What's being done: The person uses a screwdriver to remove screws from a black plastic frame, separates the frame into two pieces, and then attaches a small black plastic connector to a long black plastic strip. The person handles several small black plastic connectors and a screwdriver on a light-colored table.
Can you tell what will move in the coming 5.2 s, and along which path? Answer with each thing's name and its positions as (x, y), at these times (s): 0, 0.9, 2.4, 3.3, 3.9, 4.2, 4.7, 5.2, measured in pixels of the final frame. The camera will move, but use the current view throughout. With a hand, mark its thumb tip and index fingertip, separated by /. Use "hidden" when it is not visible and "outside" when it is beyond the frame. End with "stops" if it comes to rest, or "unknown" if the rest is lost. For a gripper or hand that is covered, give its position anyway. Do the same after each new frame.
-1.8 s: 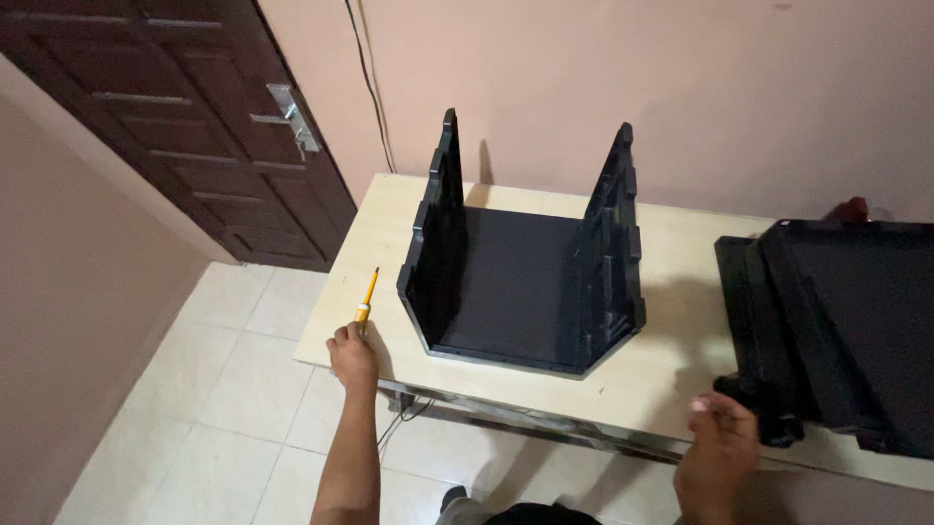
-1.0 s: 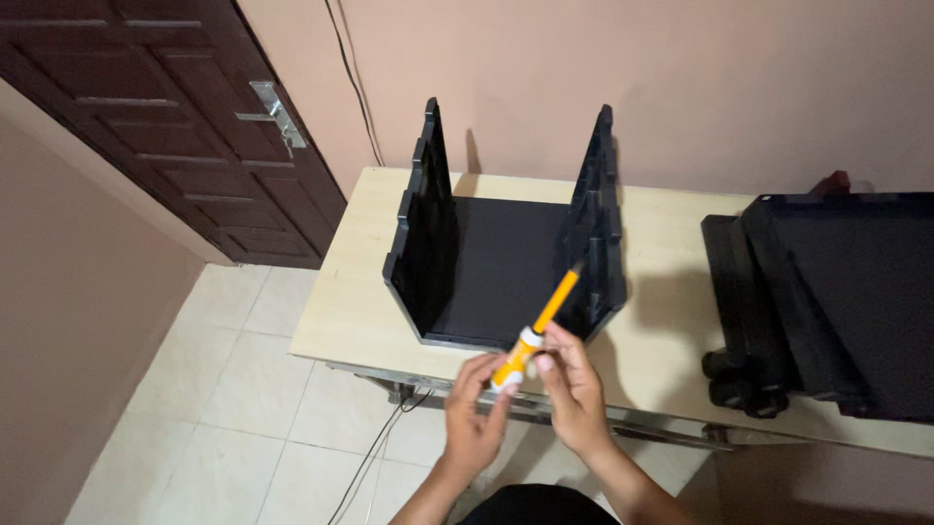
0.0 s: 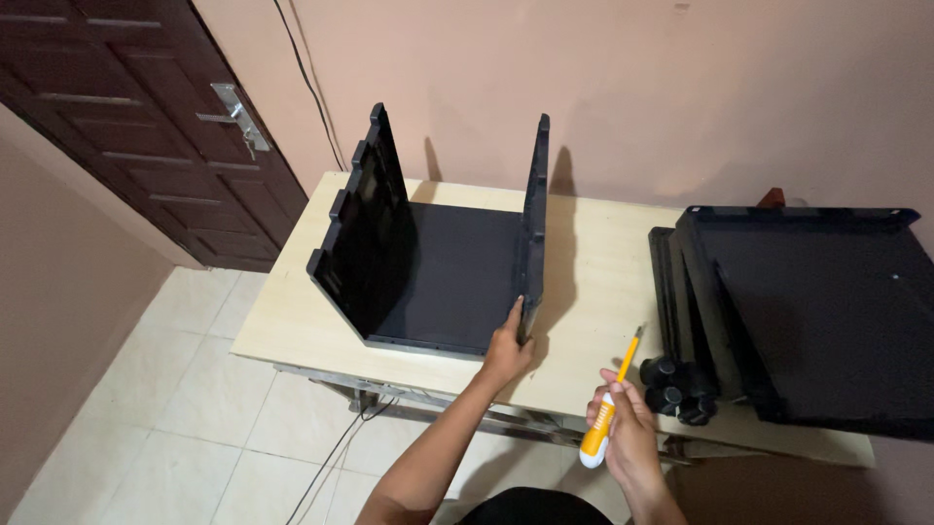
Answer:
yellow and white screwdriver: (611, 397) (584, 363) (511, 315) (549, 308) (551, 285) (541, 273) (544, 266) (514, 236)
black plastic frame (base with side wall): (429, 274) (432, 286) (447, 340) (453, 335) (456, 334) (460, 336) (457, 340) (446, 341)
black plastic side panel with tabs: (533, 236) (525, 213) (391, 215) (386, 210) (389, 211) stops
left hand: (531, 338)/(519, 294) (552, 323)/(551, 315) (430, 295)/(431, 291) (445, 312)/(445, 315) (450, 321)/(448, 314) stops
right hand: (615, 384)/(601, 374) (569, 347)/(571, 334) (472, 310)/(496, 294) (531, 321)/(493, 292) (541, 303)/(489, 292) (519, 302)/(483, 292) (529, 284)/(484, 287) (498, 261)/(489, 255)

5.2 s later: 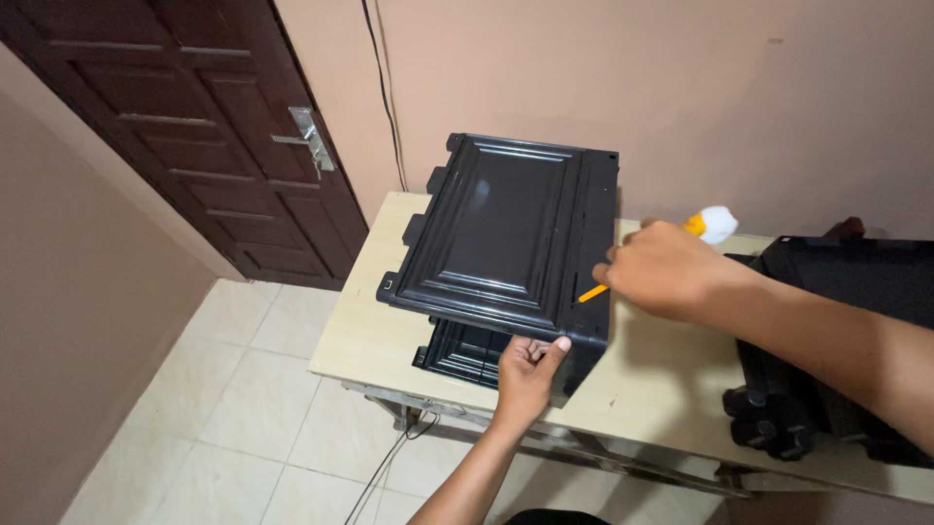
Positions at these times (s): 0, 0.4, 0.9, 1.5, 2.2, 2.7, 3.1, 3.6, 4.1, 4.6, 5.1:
yellow and white screwdriver: (652, 260) (611, 235) (651, 258) (662, 262) (668, 347) (663, 345) (633, 295) (673, 238) (687, 178) (679, 149) (646, 130)
black plastic frame (base with side wall): (543, 362) (543, 359) (541, 358) (540, 357) (534, 358) (529, 361) (538, 361) (544, 368) (549, 376) (587, 326) (587, 321)
black plastic side panel with tabs: (499, 230) (499, 231) (498, 231) (497, 229) (496, 230) (495, 234) (497, 230) (507, 235) (505, 244) (494, 257) (486, 261)
left hand: (563, 342)/(558, 341) (567, 342)/(562, 340) (567, 339)/(560, 340) (567, 339)/(559, 339) (575, 326)/(553, 316) (564, 338)/(560, 334) (437, 342)/(454, 318) (397, 242)/(386, 231) (445, 193)/(412, 184) (458, 177)/(427, 188) (450, 186)/(429, 181)
right hand: (635, 285)/(620, 277) (602, 285)/(595, 281) (631, 276)/(622, 277) (629, 278)/(626, 276) (668, 319)/(649, 322) (664, 318)/(645, 307) (600, 293)/(613, 277) (662, 237)/(655, 213) (672, 184)/(645, 165) (656, 158)/(633, 158) (622, 152)/(616, 151)

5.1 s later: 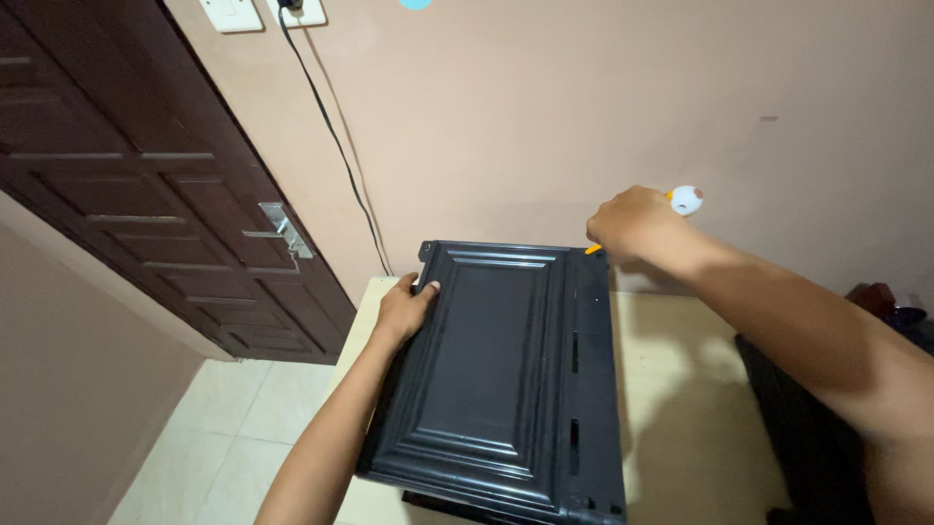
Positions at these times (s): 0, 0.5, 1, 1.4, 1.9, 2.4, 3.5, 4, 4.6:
yellow and white screwdriver: (642, 225) (660, 229) (670, 238) (662, 235) (670, 235) (661, 235) (643, 264) (641, 294) (637, 296)
black plastic frame (base with side wall): (595, 430) (617, 422) (619, 415) (611, 418) (614, 419) (617, 422) (617, 421) (620, 436) (604, 469)
black plastic side panel with tabs: (479, 365) (495, 359) (492, 369) (501, 367) (504, 366) (507, 367) (501, 365) (505, 364) (499, 351)
left hand: (435, 283)/(413, 274) (448, 285)/(424, 276) (591, 288)/(574, 239) (591, 293)/(575, 253) (594, 294)/(576, 257) (598, 294)/(575, 257) (596, 291)/(573, 256) (576, 274)/(556, 234) (447, 303)/(430, 307)
right hand: (618, 248)/(612, 245) (641, 255)/(628, 250) (645, 255)/(623, 249) (633, 249)/(629, 253) (640, 251)/(633, 253) (634, 255)/(634, 256) (608, 278)/(638, 282) (586, 311)/(626, 299) (588, 307)/(627, 299)

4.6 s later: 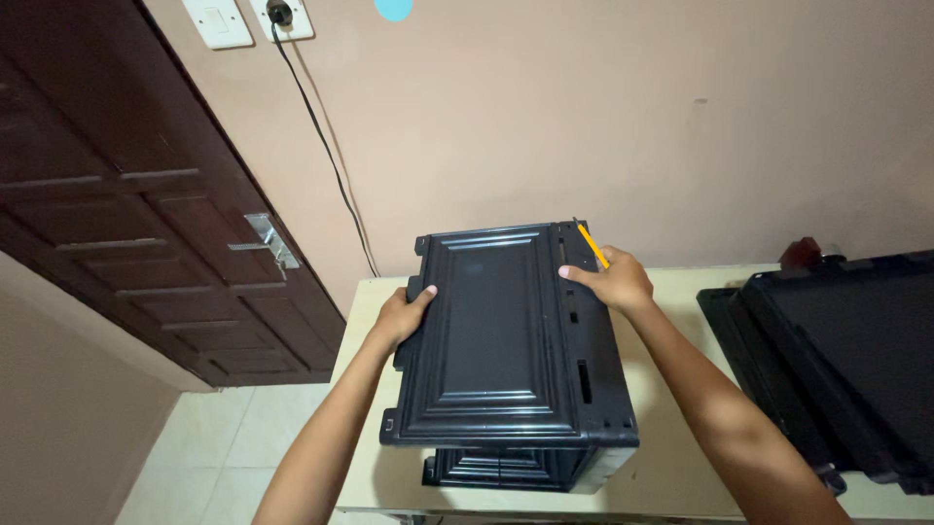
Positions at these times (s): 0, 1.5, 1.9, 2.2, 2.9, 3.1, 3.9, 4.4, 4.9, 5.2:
yellow and white screwdriver: (603, 261) (604, 263) (615, 270) (622, 279) (624, 389) (622, 388) (633, 382) (660, 394) (654, 344) (635, 338)
black plastic frame (base with side wall): (591, 423) (596, 436) (595, 437) (597, 445) (566, 465) (566, 470) (581, 470) (565, 459) (563, 463) (568, 457)
left hand: (433, 289)/(417, 297) (431, 293)/(428, 286) (428, 324)/(420, 323) (428, 387)/(399, 367) (418, 398)/(399, 370) (417, 399)/(407, 368) (467, 454)/(463, 460) (551, 444)/(553, 445) (583, 439)/(561, 423) (585, 434)/(569, 421)
right hand: (561, 275)/(595, 267) (569, 271)/(584, 275) (570, 273)/(608, 283) (573, 286)/(616, 291) (590, 373)/(614, 358) (587, 371)/(613, 358) (603, 376)/(623, 355) (625, 404)/(618, 391) (633, 385)/(632, 373) (625, 378)/(609, 373)

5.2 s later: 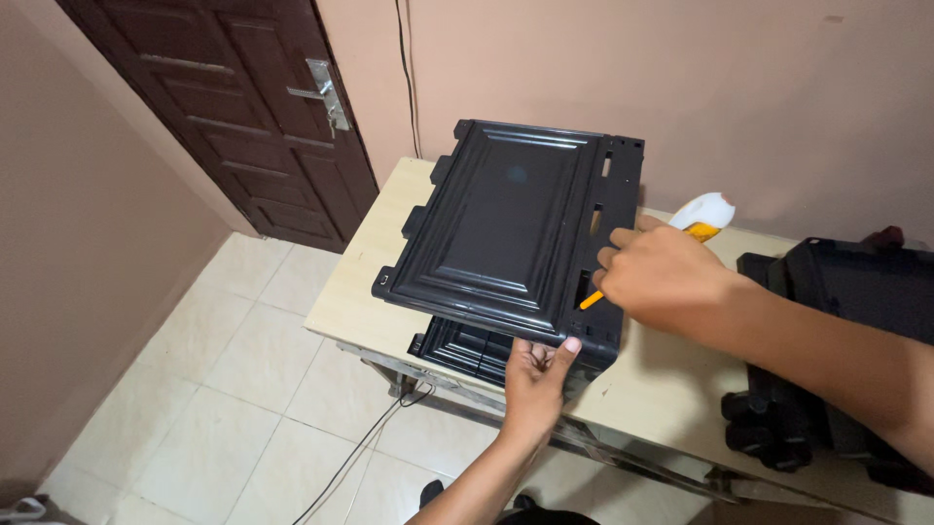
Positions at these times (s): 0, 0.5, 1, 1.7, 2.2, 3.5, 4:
yellow and white screwdriver: (657, 255) (694, 281) (683, 193) (688, 213) (704, 153) (674, 170) (698, 217)
black plastic frame (base with side wall): (552, 359) (556, 358) (552, 355) (556, 350) (554, 345) (548, 308) (548, 308)
black plastic side panel with tabs: (499, 223) (504, 224) (499, 224) (495, 222) (490, 216) (461, 246) (454, 206)
left hand: (575, 341)/(563, 327) (577, 341)/(566, 332) (576, 339)/(560, 337) (574, 329)/(559, 315) (570, 320)/(553, 309) (527, 326)/(516, 319) (457, 332)/(455, 301)
right hand: (632, 293)/(617, 285) (640, 308)/(646, 293) (648, 215)/(652, 214) (639, 228)/(646, 220) (665, 165)/(668, 164) (653, 165)/(656, 164) (678, 195)/(662, 208)

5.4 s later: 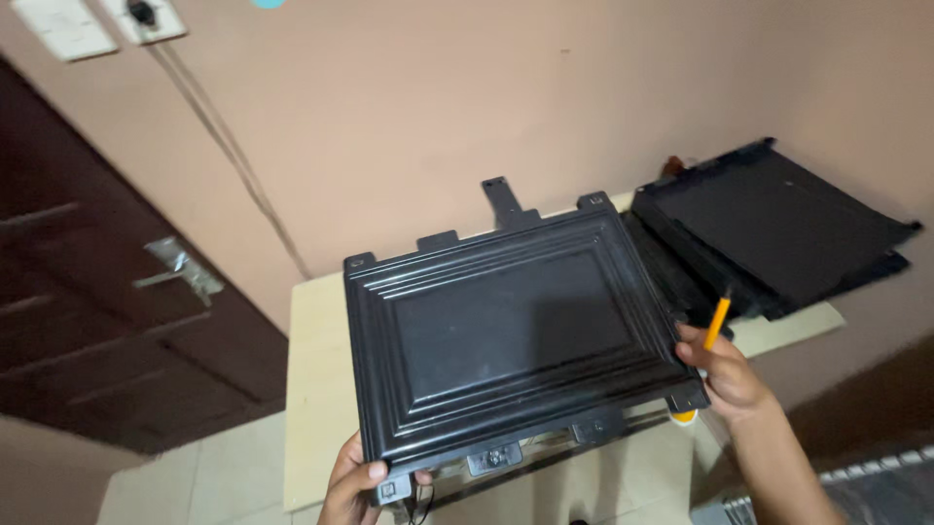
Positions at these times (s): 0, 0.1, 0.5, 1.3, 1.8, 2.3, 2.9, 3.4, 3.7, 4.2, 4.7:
yellow and white screwdriver: (706, 350) (734, 380) (851, 437) (891, 380) (865, 346) (873, 357) (702, 402) (614, 411) (617, 409) (632, 359) (599, 261)
black plastic frame (base with side wall): (514, 219) (514, 219) (514, 219) (514, 219) (514, 219) (514, 219) (532, 344) (519, 348) (520, 348) (524, 376) (537, 345)
black plastic side panel with tabs: (511, 335) (539, 335) (744, 279) (846, 255) (829, 231) (833, 230) (797, 237) stops
left hand: (382, 461)/(407, 420) (385, 436)/(414, 398) (432, 395)/(456, 369) (465, 379)/(475, 372) (469, 374)/(485, 368) (452, 384)/(462, 382) (450, 447)/(416, 427) (458, 467)/(432, 437) (447, 452)/(433, 432) (429, 459)/(413, 439) (407, 438)/(382, 423)
right hand: (680, 346)/(657, 331) (712, 372)/(682, 349) (849, 405)/(837, 391) (893, 346)/(904, 361) (859, 308)/(860, 325) (878, 318)/(878, 328) (669, 386)/(676, 359) (572, 412)/(592, 405) (574, 404)/(595, 411) (579, 364)/(617, 379) (556, 271)/(585, 267)

